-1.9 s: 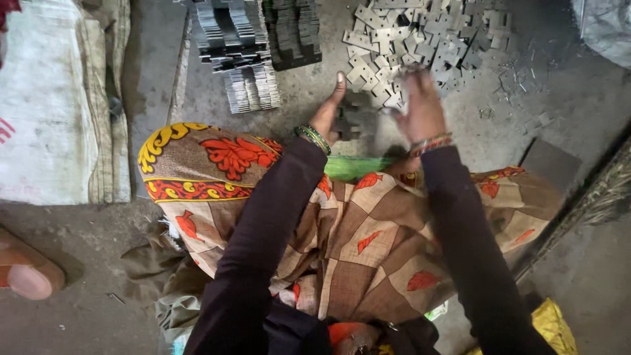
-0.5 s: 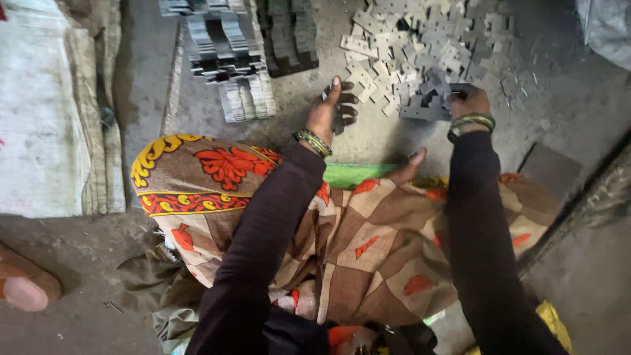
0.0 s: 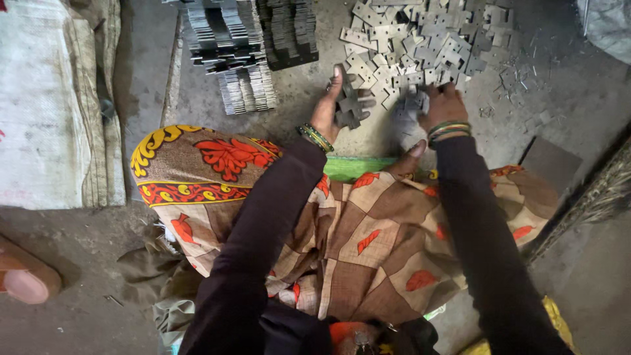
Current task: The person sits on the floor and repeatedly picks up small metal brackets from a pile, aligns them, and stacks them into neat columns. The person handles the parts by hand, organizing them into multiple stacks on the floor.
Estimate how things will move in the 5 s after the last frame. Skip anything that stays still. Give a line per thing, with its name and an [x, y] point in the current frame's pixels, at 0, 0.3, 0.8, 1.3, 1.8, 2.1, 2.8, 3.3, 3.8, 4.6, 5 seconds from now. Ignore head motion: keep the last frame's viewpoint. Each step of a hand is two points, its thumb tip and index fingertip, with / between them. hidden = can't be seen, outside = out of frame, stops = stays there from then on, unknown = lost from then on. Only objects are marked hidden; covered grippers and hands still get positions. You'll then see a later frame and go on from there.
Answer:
stack of metal brackets: [348, 102] [344, 98] [350, 111] [356, 123] [352, 110] [348, 104] [329, 104] [317, 95] [347, 101] [355, 104] [346, 91]
left hand: [337, 75]/[358, 81] [351, 91]/[357, 82] [357, 94]/[366, 96] [355, 90]/[374, 112] [357, 86]/[367, 94] [350, 84]/[362, 88] [313, 75]/[342, 77] [299, 72]/[326, 71] [338, 73]/[357, 79] [338, 78]/[364, 79] [339, 71]/[355, 75]
right hand: [419, 113]/[426, 88] [415, 126]/[424, 113] [459, 93]/[459, 71] [436, 89]/[436, 77] [437, 91]/[447, 96] [420, 93]/[416, 72] [386, 101]/[401, 81] [370, 67]/[373, 64] [405, 73]/[407, 65] [440, 45]/[444, 28] [410, 75]/[420, 65]

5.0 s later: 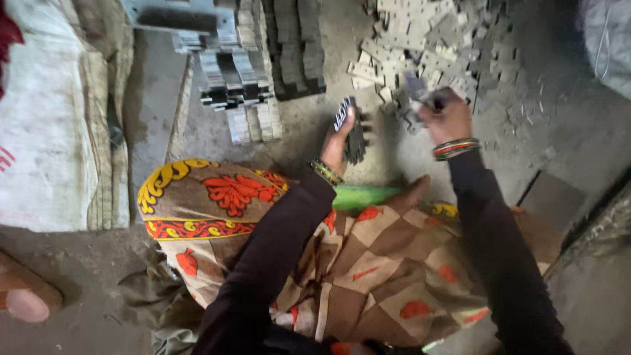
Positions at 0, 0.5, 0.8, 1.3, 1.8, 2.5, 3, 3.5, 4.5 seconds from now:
stack of metal brackets: [352, 131] [340, 134] [343, 130] [339, 124] [342, 127] [343, 132] [345, 140] [339, 140] [338, 133]
notched metal bracket: hidden [397, 56] [381, 47] hidden hidden hidden hidden hidden hidden
left hand: [346, 113]/[362, 116] [334, 108]/[349, 110] [328, 103]/[360, 106] [330, 104]/[352, 106] [335, 110]/[351, 104] [334, 111]/[359, 110] [341, 116]/[361, 117] [335, 123]/[352, 113] [333, 114]/[348, 109]
right hand: [414, 116]/[424, 107] [405, 63]/[415, 41] [395, 60]/[389, 47] [420, 61]/[421, 44] [416, 119]/[425, 90] [414, 118]/[424, 97] [412, 130]/[426, 110] [408, 153]/[419, 152] [392, 137]/[402, 122]

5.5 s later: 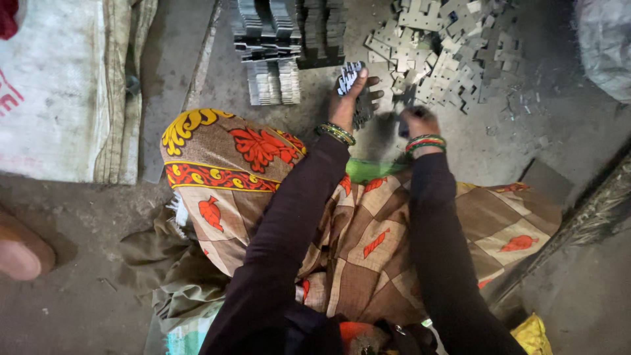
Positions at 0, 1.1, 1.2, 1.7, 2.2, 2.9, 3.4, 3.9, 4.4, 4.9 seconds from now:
stack of metal brackets: [356, 94] [348, 79] [349, 81] [351, 78] [349, 81] [355, 85] [363, 89] [370, 87] stops
left hand: [361, 74]/[365, 71] [352, 64]/[354, 63] [351, 62]/[353, 61] [351, 61]/[357, 62] [347, 61]/[349, 59] [346, 67]/[355, 65] [356, 67]/[370, 75] [368, 64]/[385, 72] [361, 66]/[384, 68] [347, 70]/[374, 66]
right hand: [400, 111]/[404, 110] [420, 65]/[419, 41] [420, 63]/[419, 45] [404, 63]/[405, 41] [398, 63]/[406, 53] [417, 88]/[412, 86] [425, 52]/[427, 50] [403, 97]/[419, 86] [447, 100]/[448, 75] [450, 93]/[466, 63]

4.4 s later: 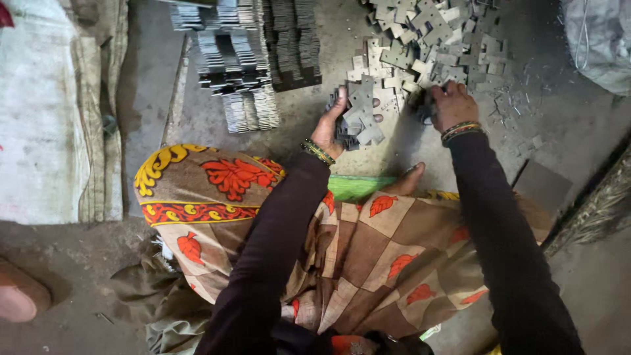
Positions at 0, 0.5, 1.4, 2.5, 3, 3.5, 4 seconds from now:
stack of metal brackets: [355, 114] [358, 108] [354, 104] [367, 132] [367, 128] [363, 127] [351, 116]
left hand: [341, 92]/[366, 90] [328, 94]/[357, 87] [340, 93]/[354, 88] [355, 105]/[383, 109] [355, 104]/[379, 103] [357, 103]/[378, 106] [347, 95]/[364, 94]
right hand: [435, 113]/[434, 89] [439, 105]/[453, 75] [415, 116]/[424, 98] [384, 106]/[390, 89] [401, 90]/[407, 66] [395, 99]/[402, 81] [385, 138]/[382, 114]

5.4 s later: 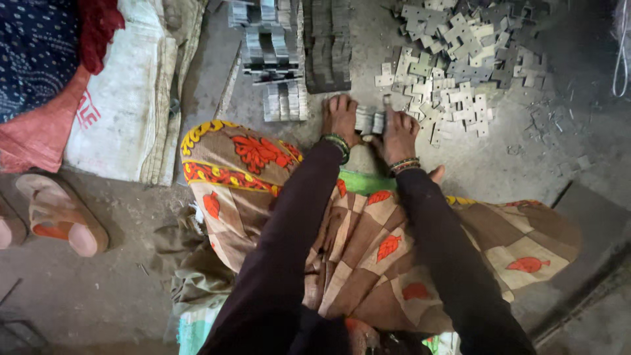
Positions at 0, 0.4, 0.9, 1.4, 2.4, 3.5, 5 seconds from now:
stack of metal brackets: [369, 120] [352, 88] [347, 91] stops
stack of metal brackets: hidden hidden hidden [389, 106] [391, 136] [391, 117] [377, 102]
left hand: [362, 142]/[354, 106] [360, 111]/[347, 66] [396, 103]/[393, 97] [385, 87]/[401, 91] [397, 101]/[411, 124] [387, 90]/[418, 114] [384, 88]/[393, 94]
right hand: [369, 142]/[388, 106] [358, 93]/[357, 67] [429, 123]/[467, 110] [469, 119]/[491, 92] [462, 115]/[467, 107] [456, 118]/[482, 98] [447, 109]/[452, 113]

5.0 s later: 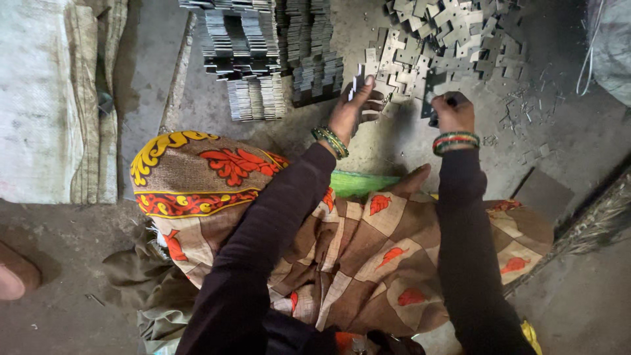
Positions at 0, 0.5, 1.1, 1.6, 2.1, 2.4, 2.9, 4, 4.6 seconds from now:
stack of metal brackets: [358, 97] [354, 96] [363, 100] [370, 103] [370, 99] [373, 105] [392, 112] [383, 109] [378, 106]
left hand: [368, 82]/[374, 86] [360, 75]/[370, 83] [370, 81]/[377, 91] [372, 81]/[382, 91] [371, 81]/[381, 92] [378, 82]/[387, 93] [395, 84]/[407, 106] [384, 84]/[401, 98] [371, 69]/[403, 86]
right hand: [430, 101]/[433, 104] [403, 97]/[424, 87] [556, 63]/[569, 49] [533, 93]/[548, 76] [533, 76]/[548, 41] [526, 87]/[538, 73] [478, 61]/[496, 57] [416, 73]/[416, 59] [424, 112]/[441, 89]

